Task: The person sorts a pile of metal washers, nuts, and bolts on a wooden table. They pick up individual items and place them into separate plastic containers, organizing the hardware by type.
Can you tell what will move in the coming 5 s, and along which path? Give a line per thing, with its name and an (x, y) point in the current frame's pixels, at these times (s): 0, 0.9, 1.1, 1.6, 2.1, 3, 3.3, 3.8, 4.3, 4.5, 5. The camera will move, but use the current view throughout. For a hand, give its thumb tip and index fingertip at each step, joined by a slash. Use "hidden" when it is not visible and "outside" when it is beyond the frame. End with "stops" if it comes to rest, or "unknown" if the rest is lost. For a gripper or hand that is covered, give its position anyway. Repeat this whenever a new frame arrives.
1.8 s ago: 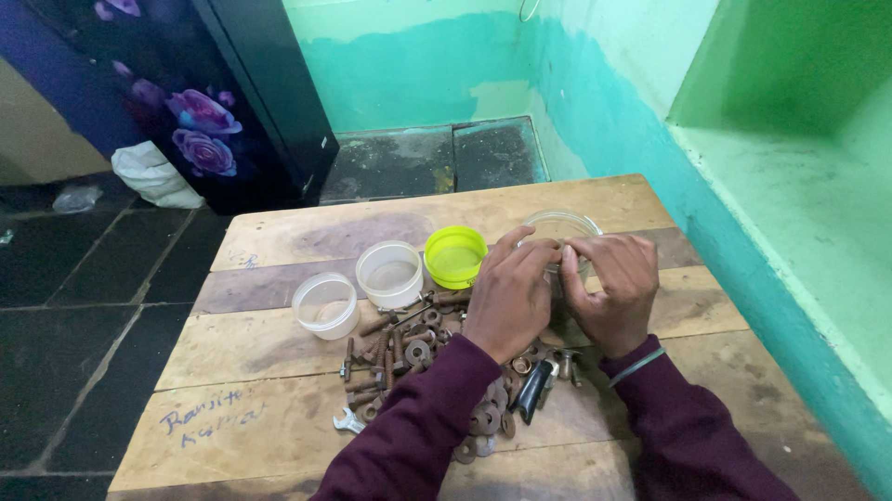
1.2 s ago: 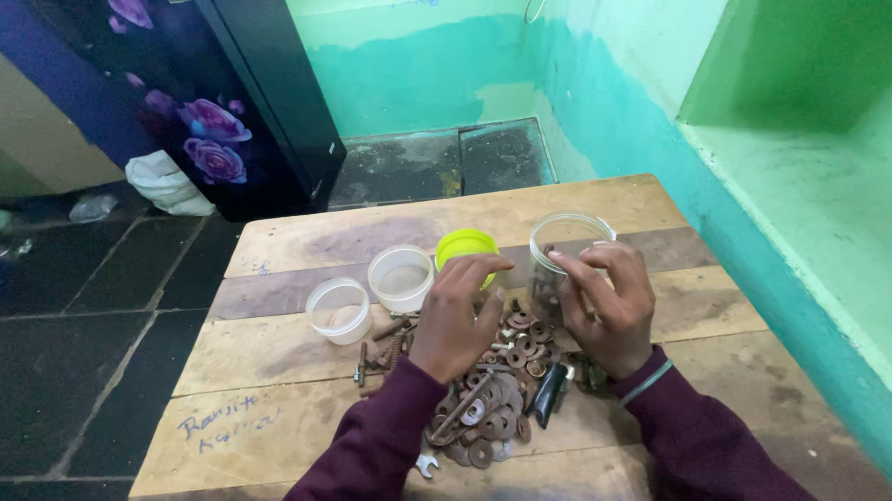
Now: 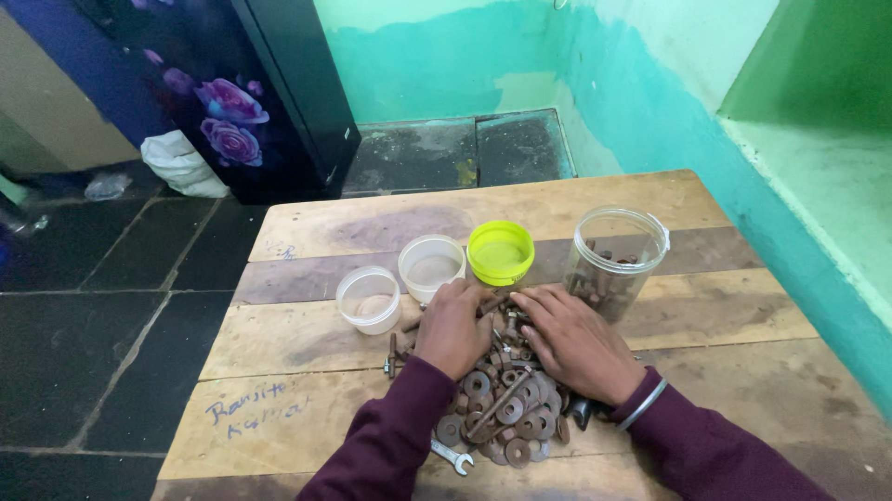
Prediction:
rusty hex bolt: (493, 301) (506, 303) (511, 308) (523, 305) (534, 293) (627, 228) (632, 228) hidden hidden hidden hidden
left hand: (489, 317)/(490, 298) (493, 314)/(503, 294) (500, 318)/(510, 299) (515, 322)/(518, 307) (519, 317)/(527, 286) (585, 288)/(618, 223) (597, 289)/(623, 227) (573, 288)/(602, 233) (514, 307)/(530, 272) (479, 329)/(495, 301) (473, 345)/(468, 330)
right hand: (525, 332)/(517, 294) (531, 328)/(520, 298) (537, 323)/(526, 299) (533, 322)/(531, 299) (545, 313)/(543, 290) (640, 262)/(631, 234) (648, 255)/(637, 234) (648, 259)/(635, 241) (604, 282)/(601, 260) (561, 310)/(557, 291) (527, 348)/(505, 323)

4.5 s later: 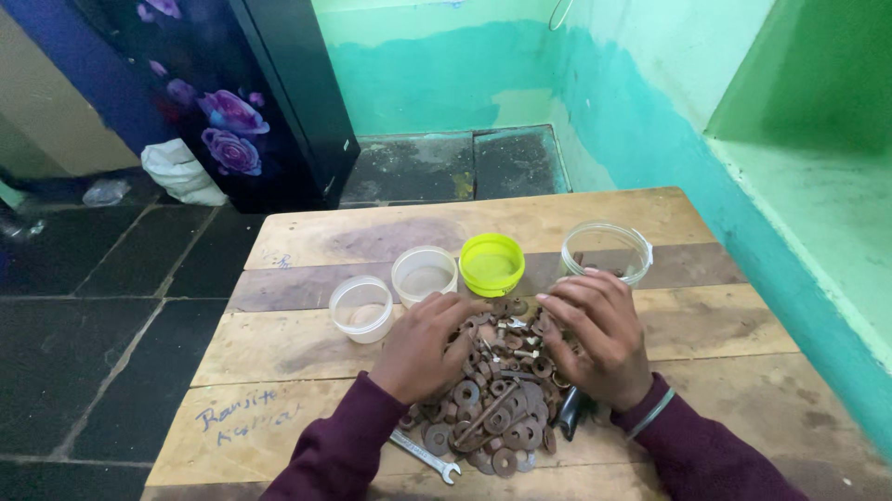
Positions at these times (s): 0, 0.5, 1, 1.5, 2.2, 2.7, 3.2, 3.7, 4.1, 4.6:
rusty hex bolt: hidden hidden hidden (497, 340) (521, 299) (560, 264) (600, 234) (594, 246) (589, 257) (589, 257)
left hand: (468, 336)/(485, 308) (463, 352)/(459, 338) (470, 337)/(470, 329) (484, 339)/(490, 330) (499, 348)/(507, 313) (560, 336)/(565, 278) (573, 305)/(602, 245) (571, 304)/(596, 252) (541, 312)/(571, 256) (482, 321)/(495, 298)
right hand: (548, 318)/(545, 299) (516, 356)/(494, 330) (500, 365)/(489, 334) (504, 355)/(501, 329) (524, 330)/(517, 301) (578, 291)/(573, 263) (606, 264)/(612, 235) (605, 265)/(603, 246) (590, 277)/(589, 252) (542, 318)/(541, 295)

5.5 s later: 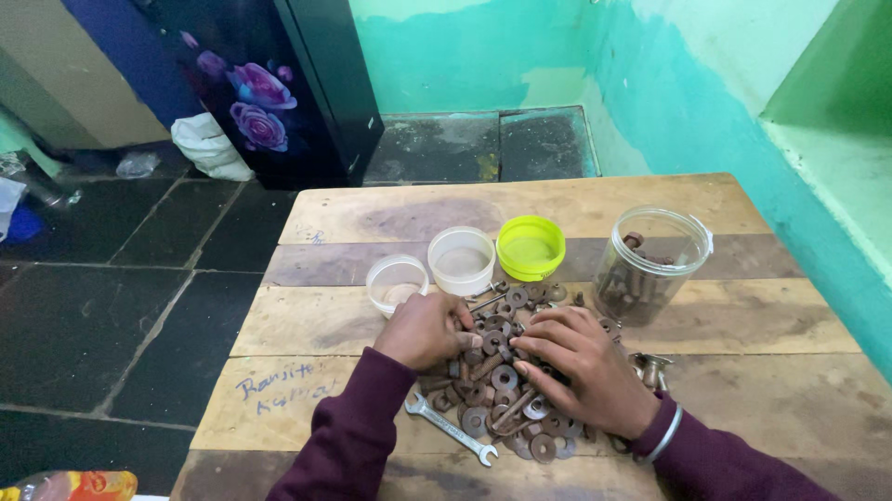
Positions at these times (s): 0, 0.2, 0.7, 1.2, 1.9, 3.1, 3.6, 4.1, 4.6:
rusty hex bolt: hidden hidden (479, 334) (516, 341) (555, 323) (664, 233) (660, 249) hidden hidden
left hand: (477, 345)/(464, 329) (479, 355)/(463, 322) (480, 359)/(480, 334) (517, 354)/(519, 336) (545, 339)/(552, 316) (619, 283)/(660, 245) (620, 283)/(659, 254) (579, 291)/(597, 262) (512, 343)/(514, 332)
right hand: (524, 370)/(517, 340) (523, 370)/(516, 340) (523, 374)/(516, 341) (525, 362)/(531, 339) (564, 332)/(560, 305) (681, 261)/(667, 232) (677, 264)/(669, 244) (657, 273)/(652, 251) (590, 324)/(576, 298)

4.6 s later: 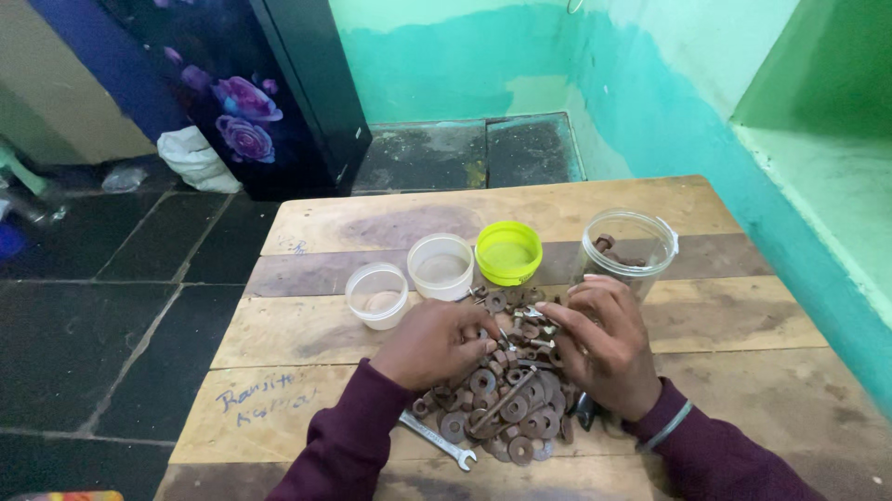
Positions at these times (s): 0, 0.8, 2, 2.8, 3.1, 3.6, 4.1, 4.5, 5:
rusty hex bolt: hidden (493, 361) (544, 281) (614, 227) (617, 228) (618, 250) hidden hidden hidden
left hand: (487, 347)/(490, 335) (492, 340)/(487, 334) (534, 340)/(547, 277) (596, 287)/(609, 223) (592, 286)/(609, 226) (595, 289)/(617, 237) (538, 312)/(557, 266) (493, 315)/(502, 298) (450, 360)/(443, 340)
right hand: (560, 326)/(545, 301) (510, 407)/(499, 338) (553, 315)/(551, 285) (614, 262)/(620, 233) (616, 262)/(625, 236) (619, 258)/(626, 249) (614, 267)/(608, 247) (606, 283)/(594, 265) (523, 361)/(503, 333)

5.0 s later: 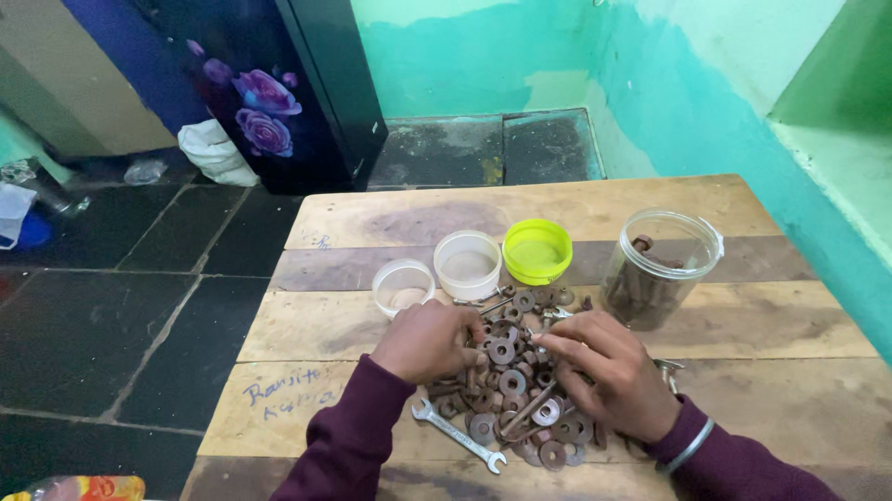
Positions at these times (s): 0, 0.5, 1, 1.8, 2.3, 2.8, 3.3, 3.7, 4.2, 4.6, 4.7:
rusty hex bolt: hidden hidden (503, 348) (543, 336) (563, 300) (613, 252) (673, 222) (672, 235) hidden hidden hidden
left hand: (480, 362)/(473, 342) (479, 364)/(467, 348) (511, 364)/(513, 350) (544, 353)/(543, 341) (552, 327)/(554, 307) (607, 294)/(610, 266) (658, 268)/(676, 240) (655, 270)/(676, 249) (645, 282)/(669, 258) (592, 300)/(606, 276) (573, 304)/(588, 282)
right hand: (560, 367)/(540, 337) (545, 377)/(534, 354) (538, 380)/(535, 355) (557, 357)/(554, 332) (570, 339)/(565, 297) (608, 310)/(627, 256) (692, 271)/(694, 227) (696, 260)/(683, 238) (683, 263)/(677, 242) (657, 281)/(650, 261) (644, 289)/(641, 268)

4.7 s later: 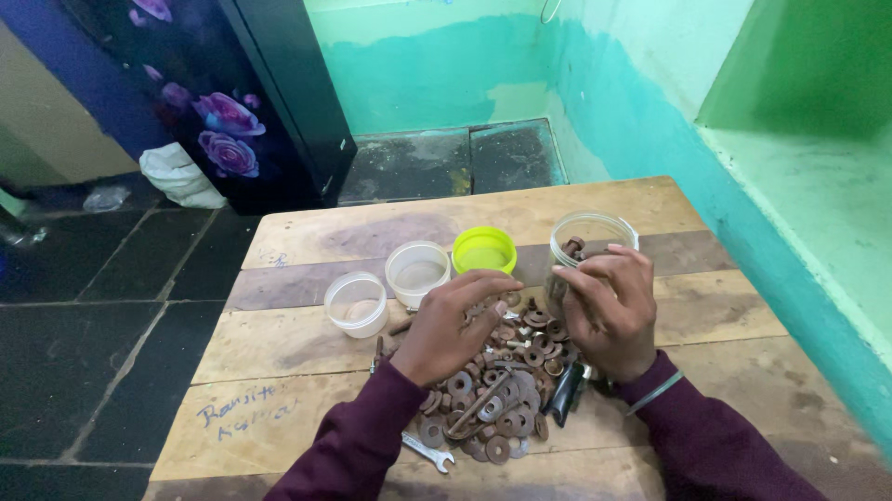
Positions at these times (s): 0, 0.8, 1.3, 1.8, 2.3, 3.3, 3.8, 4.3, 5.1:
rusty hex bolt: hidden hidden hidden hidden (465, 329) (503, 303) (578, 235) (601, 226) (587, 241)
left hand: (503, 306)/(516, 285) (420, 341)/(413, 326) (420, 341)/(416, 330) (435, 343)/(433, 331) (472, 349)/(469, 333) (504, 343)/(503, 324) (542, 306)/(564, 260) (556, 300)/(588, 242) (524, 309)/(551, 260)
right hand: (568, 288)/(560, 269) (471, 390)/(458, 346) (475, 375)/(465, 349) (475, 375)/(469, 348) (481, 366)/(476, 333) (518, 334)/(500, 300) (573, 282)/(570, 236) (602, 256)/(591, 226) (569, 280)/(573, 246)

